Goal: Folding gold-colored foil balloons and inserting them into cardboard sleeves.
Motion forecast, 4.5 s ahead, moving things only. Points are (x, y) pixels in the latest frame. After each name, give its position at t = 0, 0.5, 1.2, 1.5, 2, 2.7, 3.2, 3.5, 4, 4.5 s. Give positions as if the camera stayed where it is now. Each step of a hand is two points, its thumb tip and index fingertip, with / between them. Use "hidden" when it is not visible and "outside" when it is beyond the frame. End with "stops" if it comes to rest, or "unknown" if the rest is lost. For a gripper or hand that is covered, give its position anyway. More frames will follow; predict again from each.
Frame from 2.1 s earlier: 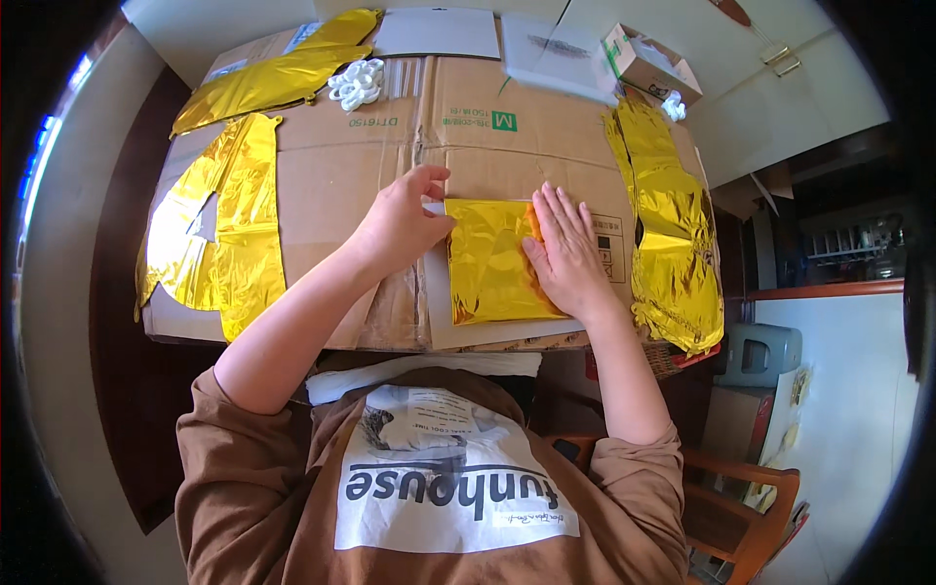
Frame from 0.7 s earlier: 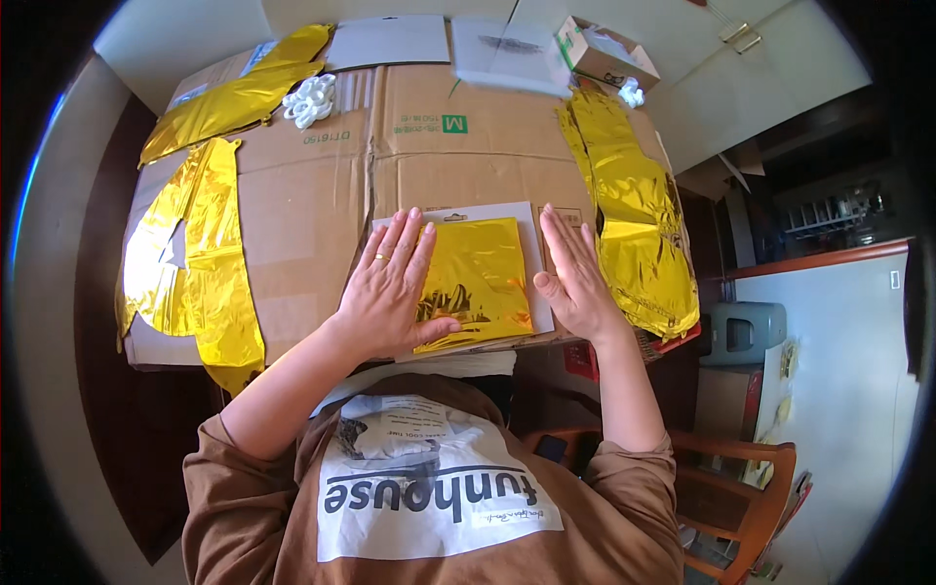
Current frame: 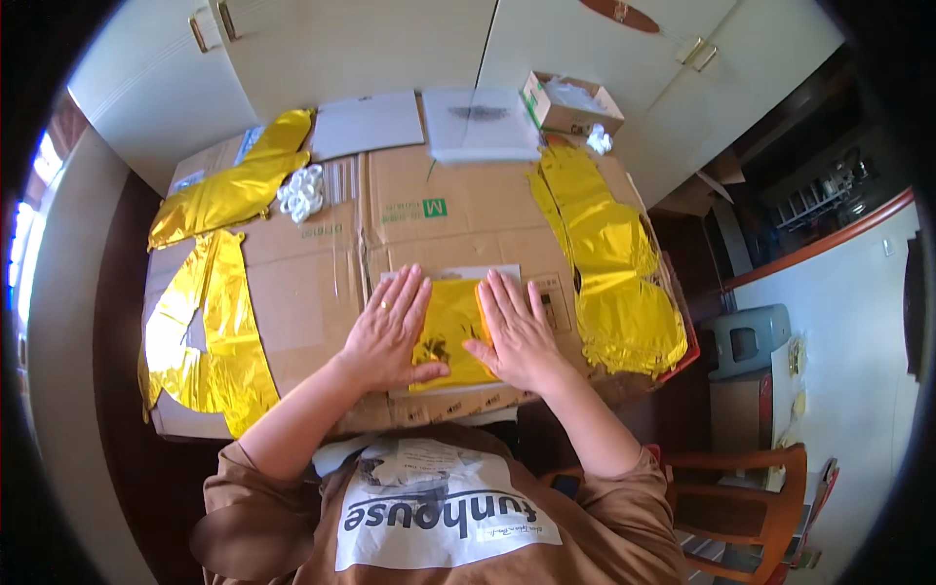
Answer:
folded gold foil balloon: (455, 332) (462, 333) (462, 333) (462, 333) (462, 333) (462, 333) (462, 333) (462, 333) (462, 333) (492, 371)
grey cardboard backing card: (455, 331) (455, 331) (455, 331) (455, 331) (455, 331) (455, 331) (455, 331) (455, 331) (465, 338) (485, 369)
clear plastic bag with warning text: (480, 124) (480, 124) (474, 109) (433, 184) (428, 313) (448, 342) (447, 338) (446, 322) (418, 236) (423, 274)
left hand: (446, 369)/(421, 280) (448, 377)/(421, 286) (411, 325)/(408, 269) (420, 261)/(437, 214) (395, 311)/(405, 298) (403, 334)/(397, 310) (408, 330)/(405, 324) (414, 298)/(406, 296) (404, 278)/(398, 273) (413, 301)/(413, 288)
right hand: (469, 341)/(488, 280) (505, 165)/(508, 164) (501, 108)/(504, 113) (439, 182)/(455, 190) (426, 292)/(441, 277) (500, 326)/(505, 328) (507, 351)/(510, 346) (495, 396)/(514, 348) (504, 417)/(541, 372) (527, 411)/(511, 403)

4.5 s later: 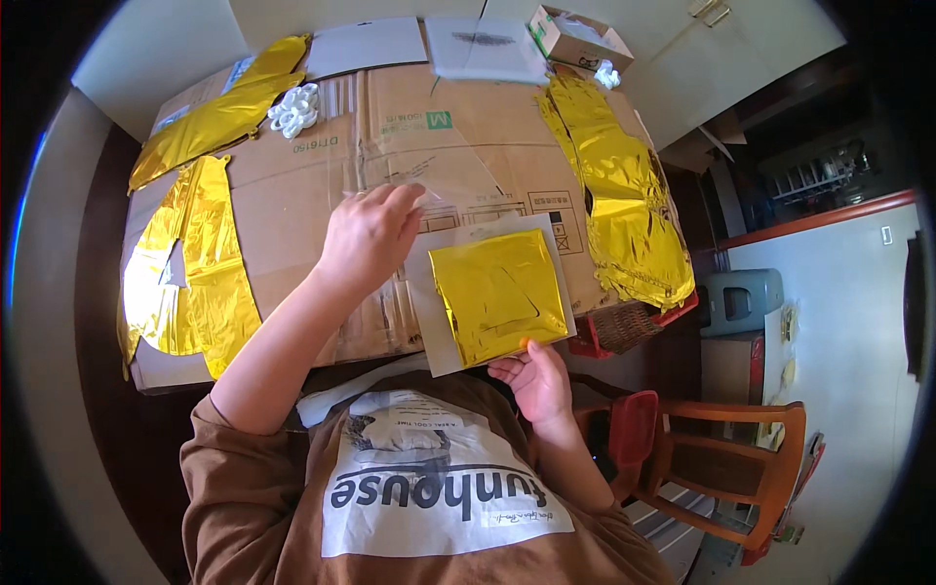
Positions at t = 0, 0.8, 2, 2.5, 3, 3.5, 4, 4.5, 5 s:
folded gold foil balloon: (499, 294) (501, 303) (445, 325) (445, 363) (444, 301) (439, 257) (445, 245) (449, 286) (450, 287)
grey cardboard backing card: (490, 294) (489, 305) (429, 328) (435, 372) (437, 320) (434, 276) (440, 262) (441, 293) (440, 289)
clear plastic bag with warning text: (430, 178) (444, 219) (420, 311) (432, 358) (435, 311) (433, 274) (439, 261) (441, 295) (439, 292)
left hand: (416, 212)/(417, 197) (430, 250)/(430, 239) (393, 345)/(399, 318) (372, 414)/(381, 364) (385, 407)/(338, 318) (386, 369)/(369, 311) (378, 347)/(348, 289) (384, 375)/(355, 313) (390, 371)/(355, 312)
right hand: (536, 340)/(517, 331) (540, 334)/(529, 331) (478, 373)/(464, 359) (521, 405)/(503, 364) (530, 362)/(518, 364) (523, 341)/(518, 309) (518, 319)/(508, 309) (512, 350)/(507, 345) (506, 354)/(500, 344)

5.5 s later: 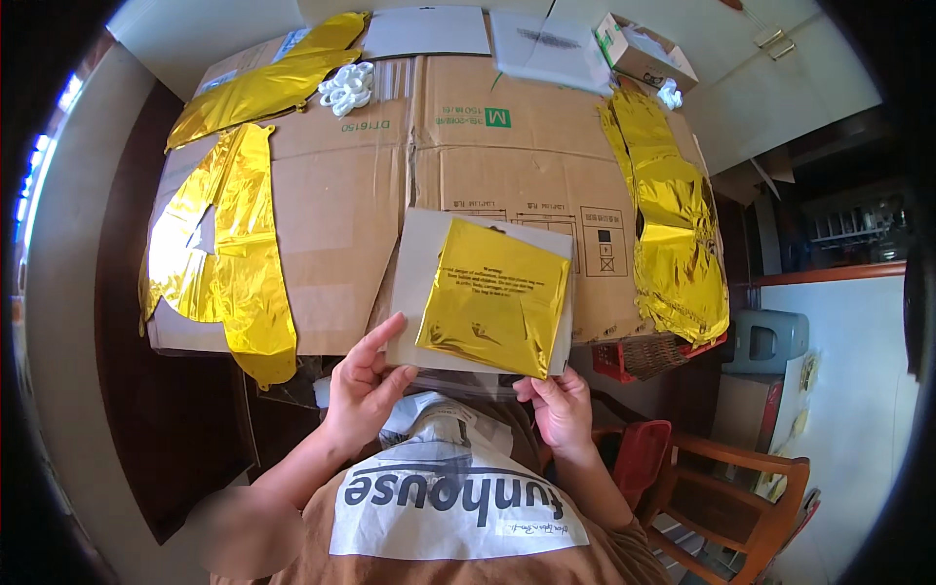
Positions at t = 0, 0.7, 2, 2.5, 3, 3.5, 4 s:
folded gold foil balloon: (493, 297) (506, 278) (489, 253) stops
grey cardboard backing card: (480, 294) (494, 276) (487, 250) stops
clear plastic bag with warning text: (480, 297) (495, 282) (492, 260) (495, 261) (450, 247) (450, 247) (493, 253)
clear plastic straw: hidden hidden hidden hidden hidden (399, 77) (582, 324)
left hand: (410, 371)/(396, 314) (445, 349)/(450, 314) (461, 332)/(463, 323) (459, 334)/(460, 325) (493, 344)/(505, 293) (488, 350)/(503, 298) (488, 344)/(497, 317)
right hand: (536, 378)/(531, 368) (544, 349)/(536, 348) (460, 369)/(466, 325) (486, 376)/(490, 349) (454, 110)/(457, 115) (415, 82)/(429, 81) (602, 341)/(609, 336)

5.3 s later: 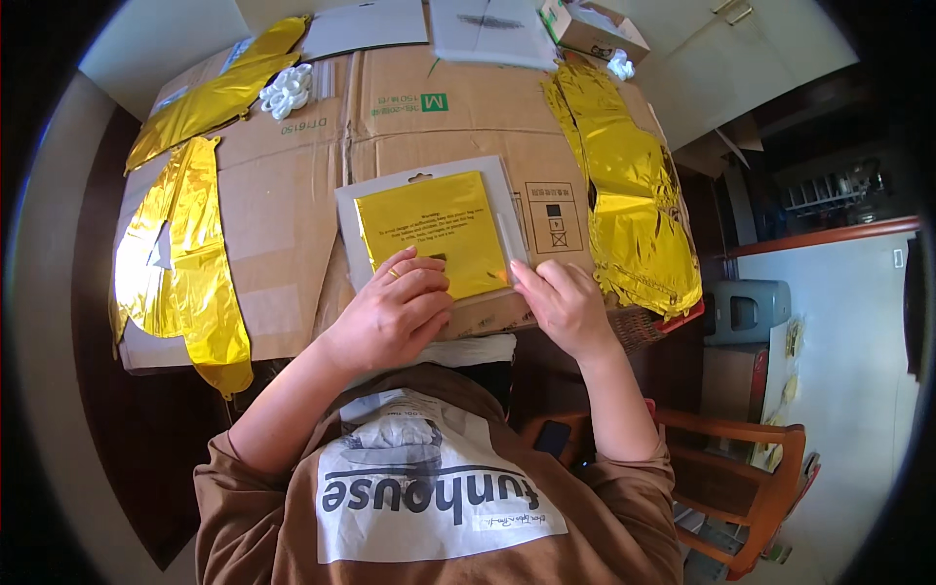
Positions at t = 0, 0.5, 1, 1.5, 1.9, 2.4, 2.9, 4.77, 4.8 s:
clear plastic bag with warning text: (431, 235) (435, 235) (437, 242) (436, 243) (437, 244) (432, 253) (430, 262) stops
left hand: (441, 317)/(450, 299) (465, 308)/(489, 285) (488, 317)/(518, 307) (489, 316)/(518, 308) (491, 330)/(519, 310) (461, 353)/(466, 347) (490, 371)/(508, 336) (383, 354)/(385, 326) (383, 353)/(385, 327)
right hand: (521, 289)/(517, 264) (534, 308)/(537, 289) (539, 326)/(544, 311) (533, 326)/(542, 322) (527, 351)/(535, 346) (515, 341)/(527, 327) (523, 349)/(532, 318) (512, 330)/(508, 308) (512, 330)/(508, 308)

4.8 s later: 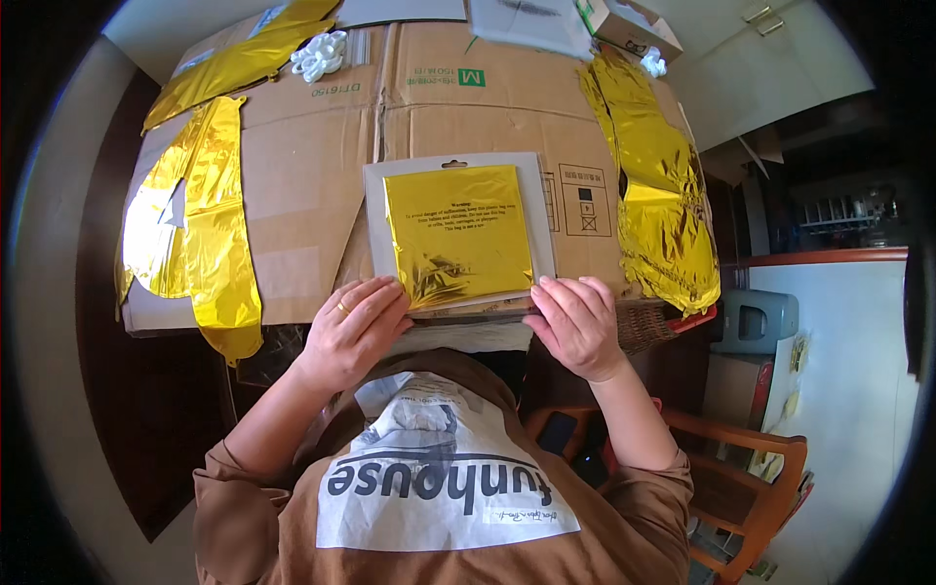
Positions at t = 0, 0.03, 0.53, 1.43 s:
left hand: (402, 327)/(409, 297) (402, 326)/(409, 298) (387, 320)/(379, 317) (451, 307)/(474, 235)
right hand: (537, 313)/(536, 290) (536, 314)/(535, 290) (539, 296)/(547, 289) (483, 249)/(520, 195)

